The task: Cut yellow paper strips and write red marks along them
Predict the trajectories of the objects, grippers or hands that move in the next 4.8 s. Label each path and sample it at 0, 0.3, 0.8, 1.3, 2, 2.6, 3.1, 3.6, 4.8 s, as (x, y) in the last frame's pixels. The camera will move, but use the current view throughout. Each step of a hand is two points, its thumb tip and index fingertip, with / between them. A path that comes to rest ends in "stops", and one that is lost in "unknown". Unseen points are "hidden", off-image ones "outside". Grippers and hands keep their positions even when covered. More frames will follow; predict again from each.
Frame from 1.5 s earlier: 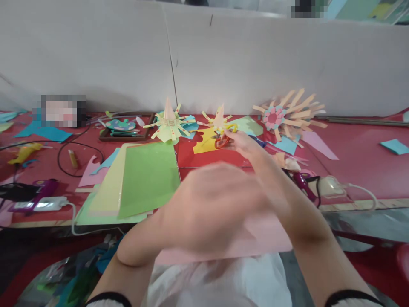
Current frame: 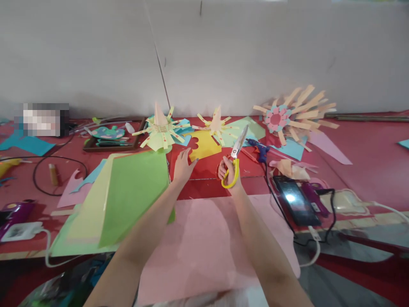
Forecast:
scissors with yellow and red handles: (234, 159) (223, 161) (237, 146) (228, 152) (239, 153) (249, 152) (240, 151) (245, 152) hidden
yellow paper sheet: (204, 145) (204, 145) (195, 144) (201, 152) (217, 145) (223, 137) (212, 139) (216, 144) (187, 116)
left hand: (195, 159)/(192, 149) (198, 159)/(196, 157) (185, 156)/(188, 154) (178, 148)/(182, 152) (195, 155)/(198, 152) (203, 141)/(205, 142) (196, 136)/(199, 139) (204, 149)/(215, 145) (193, 125)/(191, 126)
right hand: (223, 156)/(222, 166) (213, 160)/(213, 172) (227, 144)/(222, 151) (219, 150)/(220, 160) (222, 151)/(226, 156) (232, 147)/(235, 154) (231, 145)/(226, 153) (228, 148)/(230, 151) unknown

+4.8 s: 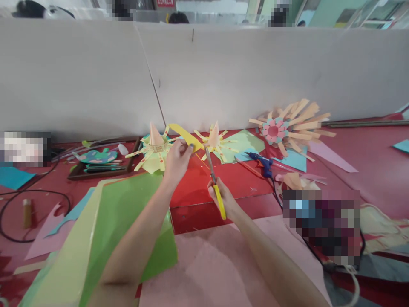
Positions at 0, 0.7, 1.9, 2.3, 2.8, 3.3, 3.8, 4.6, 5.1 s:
yellow paper sheet: (187, 136) (179, 130) (194, 128) (189, 128) (193, 132) (195, 132) stops
left hand: (194, 145)/(192, 147) (188, 139)/(186, 144) (206, 148)/(202, 151) (202, 146)/(198, 149) (201, 148)/(200, 149) (204, 151)/(201, 152) (204, 153)/(205, 152) stops

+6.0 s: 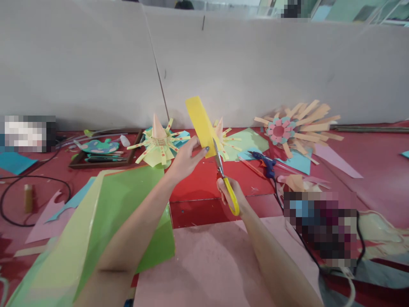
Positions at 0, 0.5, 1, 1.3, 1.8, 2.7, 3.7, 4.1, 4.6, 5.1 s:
yellow paper sheet: (201, 126) (200, 126) (198, 127) (205, 133) (208, 136) (207, 136) (208, 140) (213, 144) stops
left hand: (210, 148)/(210, 146) (206, 143)/(204, 148) (203, 139)/(203, 145) (206, 144)/(205, 151) (209, 148)/(206, 155) (208, 148)/(209, 153) (207, 145)/(205, 154) (212, 150)/(212, 157) stops
right hand: (217, 179)/(222, 189) (215, 180)/(223, 189) (217, 180)/(220, 190) (219, 181)/(215, 188) (221, 178)/(215, 188) (217, 178)/(219, 190) (218, 179)/(213, 189) (221, 176)/(215, 186) (220, 177)/(217, 187) (219, 177)/(219, 188)

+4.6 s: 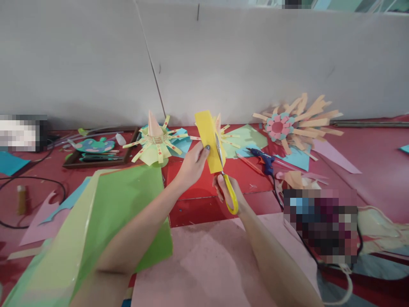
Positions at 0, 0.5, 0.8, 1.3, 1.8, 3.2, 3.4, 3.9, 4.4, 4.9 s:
yellow paper sheet: (209, 141) (209, 141) (209, 140) (205, 142) (200, 145) (209, 152) (208, 151) stops
left hand: (209, 146)/(209, 154) (208, 146)/(208, 154) (205, 144)/(200, 155) (203, 144)/(197, 154) (197, 136)/(188, 150) (205, 145)/(198, 155) (205, 145)/(199, 155) (205, 145)/(200, 155) (204, 144)/(201, 154) (200, 141)/(194, 153)

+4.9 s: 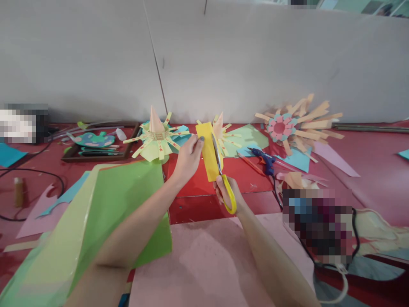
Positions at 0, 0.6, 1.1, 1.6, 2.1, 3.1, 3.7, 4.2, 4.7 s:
yellow paper sheet: (208, 151) (211, 154) (205, 149) (209, 148) (210, 151) (180, 134) (196, 140) (201, 143) (199, 145)
left hand: (202, 139)/(196, 150) (206, 141)/(200, 152) (201, 140)/(195, 149) (204, 141)/(198, 151) (205, 142)/(199, 152) (173, 121)/(166, 135) (191, 130)/(183, 142) (191, 130)/(184, 142) (195, 128)/(184, 143)
right hand: (216, 176)/(216, 188) (220, 175)/(216, 189) (220, 176)/(209, 188) (221, 174)/(210, 187) (221, 174)/(211, 187) (226, 174)/(212, 195) (220, 179)/(210, 199) (221, 177)/(210, 194) (222, 175)/(211, 195)

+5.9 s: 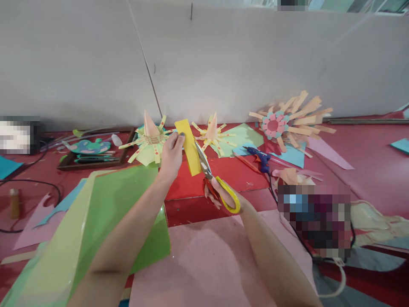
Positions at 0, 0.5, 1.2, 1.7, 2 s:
scissors with yellow and red handles: (211, 177) (213, 174) (216, 171) (218, 169) (219, 168)
yellow paper sheet: (190, 147) (192, 148) (204, 155) (208, 158) (208, 158)
left hand: (186, 132)/(178, 145) (189, 133)/(180, 146) (201, 141)/(193, 153) (202, 145)/(201, 155) (202, 147)/(201, 155)
right hand: (212, 178)/(206, 195) (215, 175)/(208, 192) (219, 172)/(208, 188) (219, 172)/(213, 190) (219, 172)/(211, 190)

